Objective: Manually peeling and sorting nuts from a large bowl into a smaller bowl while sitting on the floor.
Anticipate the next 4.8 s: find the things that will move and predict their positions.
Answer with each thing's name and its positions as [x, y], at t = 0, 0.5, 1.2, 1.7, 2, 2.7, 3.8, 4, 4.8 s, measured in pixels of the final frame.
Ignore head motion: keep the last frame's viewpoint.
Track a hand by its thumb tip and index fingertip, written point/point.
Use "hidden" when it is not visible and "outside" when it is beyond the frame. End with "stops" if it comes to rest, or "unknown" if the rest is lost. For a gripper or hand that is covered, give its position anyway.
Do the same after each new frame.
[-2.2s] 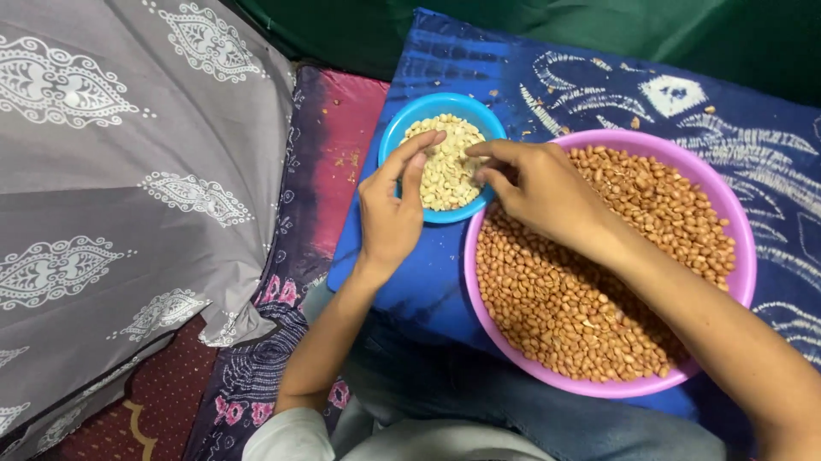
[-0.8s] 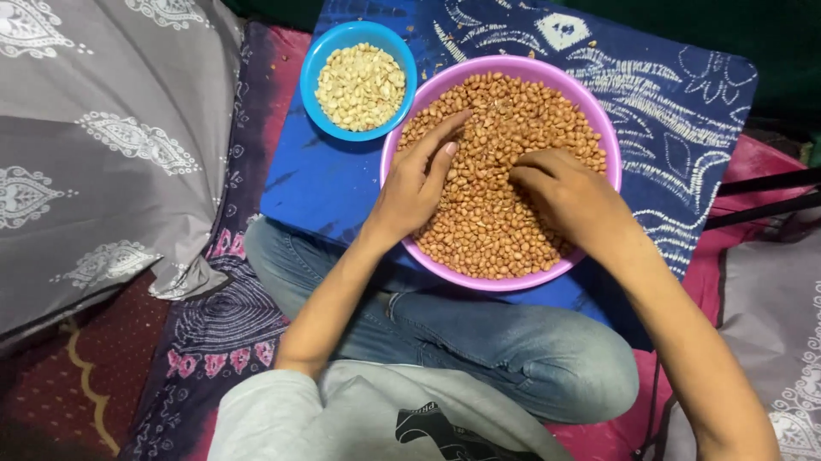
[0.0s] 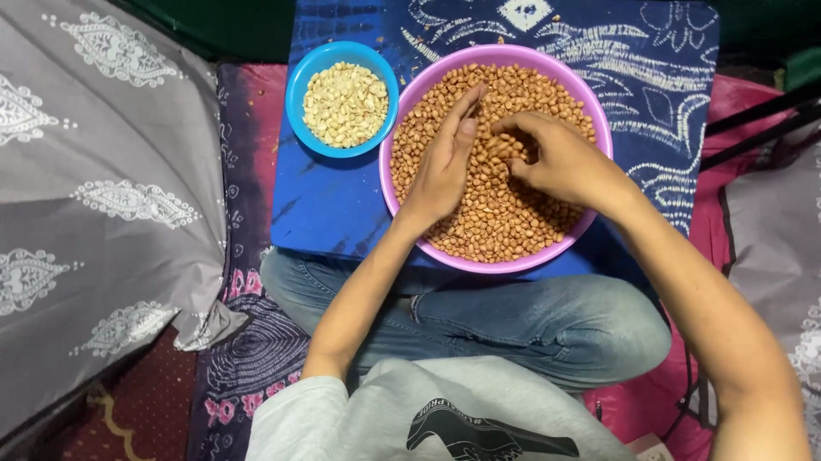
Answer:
left hand: [467, 122]/[479, 85] [484, 137]/[506, 119] [479, 151]/[483, 151] [506, 173]/[504, 155] [503, 147]/[500, 135] [495, 151]/[503, 139] [500, 146]/[517, 136] [503, 145]/[518, 134] [512, 140]/[518, 119]
right hand: [516, 167]/[500, 129] [523, 162]/[507, 134] [524, 157]/[504, 143] [542, 159]/[536, 128] [528, 170]/[514, 141] [531, 178]/[517, 154] [548, 162]/[532, 143] [538, 166]/[522, 145] [522, 141]/[521, 128]

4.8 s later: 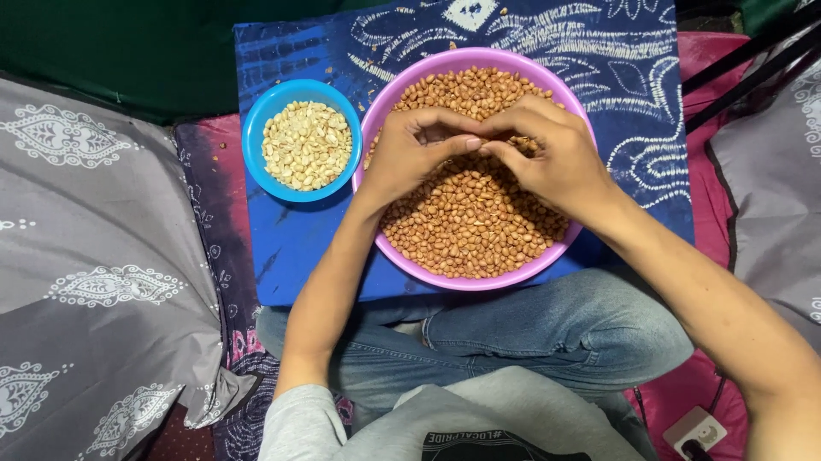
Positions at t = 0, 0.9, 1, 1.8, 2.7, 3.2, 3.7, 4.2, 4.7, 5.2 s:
peanut: [478, 141] [467, 124] [470, 124] [470, 123] [471, 130] stops
left hand: [477, 147]/[478, 124] [479, 135]/[480, 134] [476, 135]/[477, 134] [472, 133]/[484, 133] [461, 137]/[485, 138] [473, 138]/[473, 141] [470, 137]/[471, 127] [471, 138]/[468, 114] [481, 134]/[481, 120] [478, 136]/[477, 119]
right hand: [488, 146]/[483, 133] [481, 138]/[472, 134] [483, 137]/[473, 134] [493, 130]/[475, 126] [489, 137]/[471, 126] [486, 132]/[467, 117] [491, 132]/[475, 138] [480, 136]/[478, 127] [489, 129]/[488, 112] [483, 126]/[481, 123]

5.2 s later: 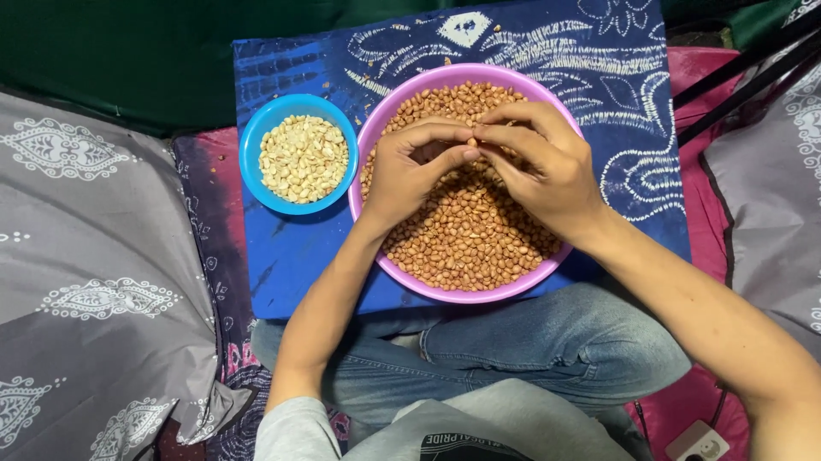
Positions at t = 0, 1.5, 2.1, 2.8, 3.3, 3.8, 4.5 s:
left hand: [475, 149]/[474, 132] [454, 153]/[463, 146] [428, 113]/[439, 93] [413, 120]/[439, 94] [436, 152]/[466, 138] [445, 157]/[468, 132] [437, 157]/[459, 125]
right hand: [480, 139]/[478, 137] [536, 126]/[513, 105] [509, 173]/[475, 152] [486, 118]/[446, 101] [499, 175]/[463, 147] [492, 174]/[466, 152] [452, 194]/[434, 176]

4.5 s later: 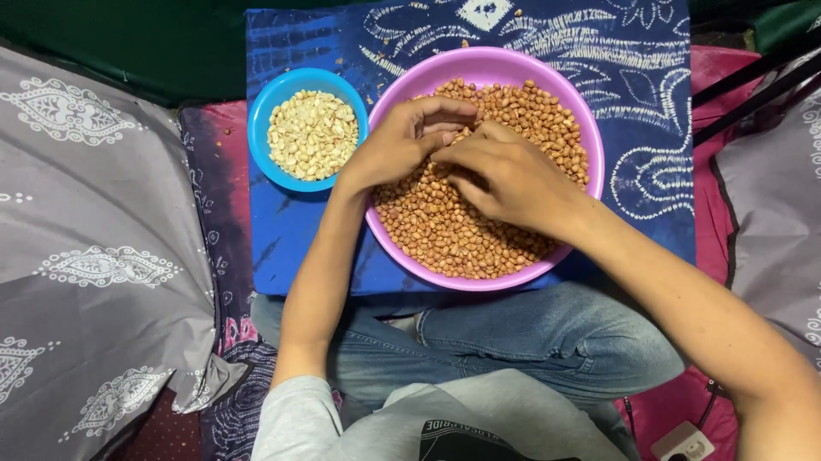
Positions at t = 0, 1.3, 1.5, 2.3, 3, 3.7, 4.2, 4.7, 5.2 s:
left hand: [446, 138]/[471, 106] [484, 125]/[483, 114] [486, 122]/[486, 109] [489, 125]/[493, 111] [485, 122]/[485, 117] [494, 137]/[489, 112] [490, 141]/[489, 125] [488, 143]/[481, 131] [486, 142]/[481, 125]
right hand: [459, 175]/[442, 157] [501, 126]/[516, 105] [497, 125]/[515, 87] [496, 113]/[503, 88] [498, 120]/[506, 87] [504, 124]/[510, 84] [501, 128]/[512, 81] [502, 131]/[520, 76] [496, 129]/[526, 70]

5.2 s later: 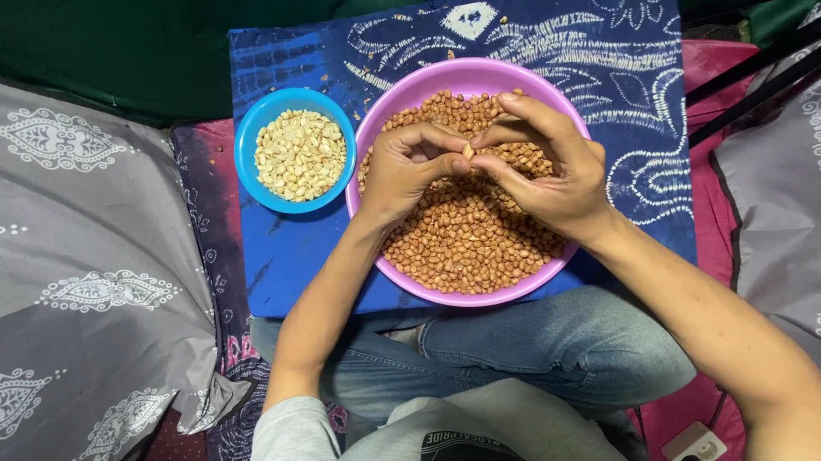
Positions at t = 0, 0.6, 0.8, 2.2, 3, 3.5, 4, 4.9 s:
peanut: [468, 151] [465, 153] [466, 155] [468, 136] [475, 146] [481, 146] [481, 149] [462, 127]
left hand: [469, 163]/[463, 145] [467, 161]/[461, 138] [465, 159]/[457, 134] [463, 143]/[457, 126] [469, 147]/[467, 137] [465, 144]/[472, 137] [468, 152]/[460, 118] [462, 134]/[461, 116]
right hand: [477, 153]/[501, 96] [477, 156]/[499, 99] [478, 158]/[500, 102] [498, 131]/[496, 114] [476, 157]/[482, 136] [488, 146]/[487, 139] [497, 142]/[492, 139] [501, 149]/[475, 154]

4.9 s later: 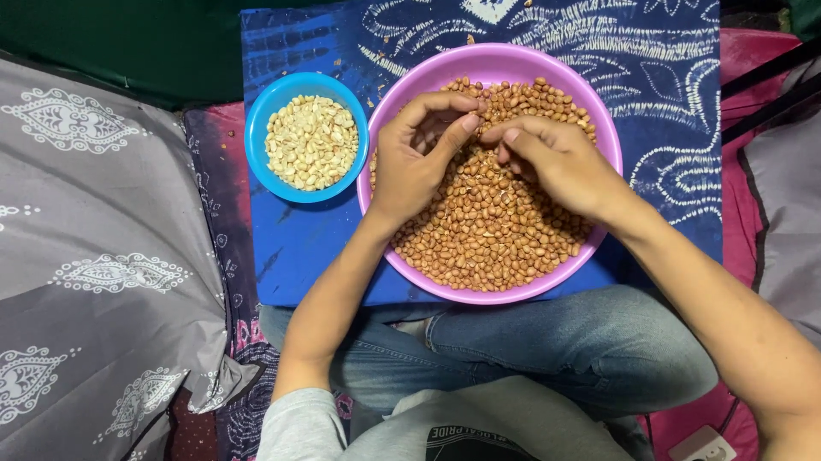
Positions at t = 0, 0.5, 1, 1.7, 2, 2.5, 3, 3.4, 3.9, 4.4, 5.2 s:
peanut: [477, 113] [485, 130] [492, 143] [493, 148] [492, 149] [495, 148] [501, 146] [506, 145] [497, 133] [493, 131] [487, 136]
left hand: [477, 120]/[477, 101] [479, 133]/[476, 120] [481, 143]/[482, 121] [481, 149]/[489, 129] [478, 151]/[484, 132] [486, 153]/[488, 141] [466, 125]/[464, 106] [464, 124]/[465, 114] [486, 141]/[487, 127] [482, 137]/[486, 127] [475, 139]/[479, 135]
right hand: [517, 137]/[489, 142] [501, 152]/[501, 123] [499, 152]/[502, 141] [503, 149]/[505, 148] [508, 143]/[505, 146] [502, 145]/[500, 142] [503, 178]/[497, 169] [514, 153]/[498, 108] [512, 134]/[524, 74] [501, 133]/[526, 85] [498, 136]/[524, 93]

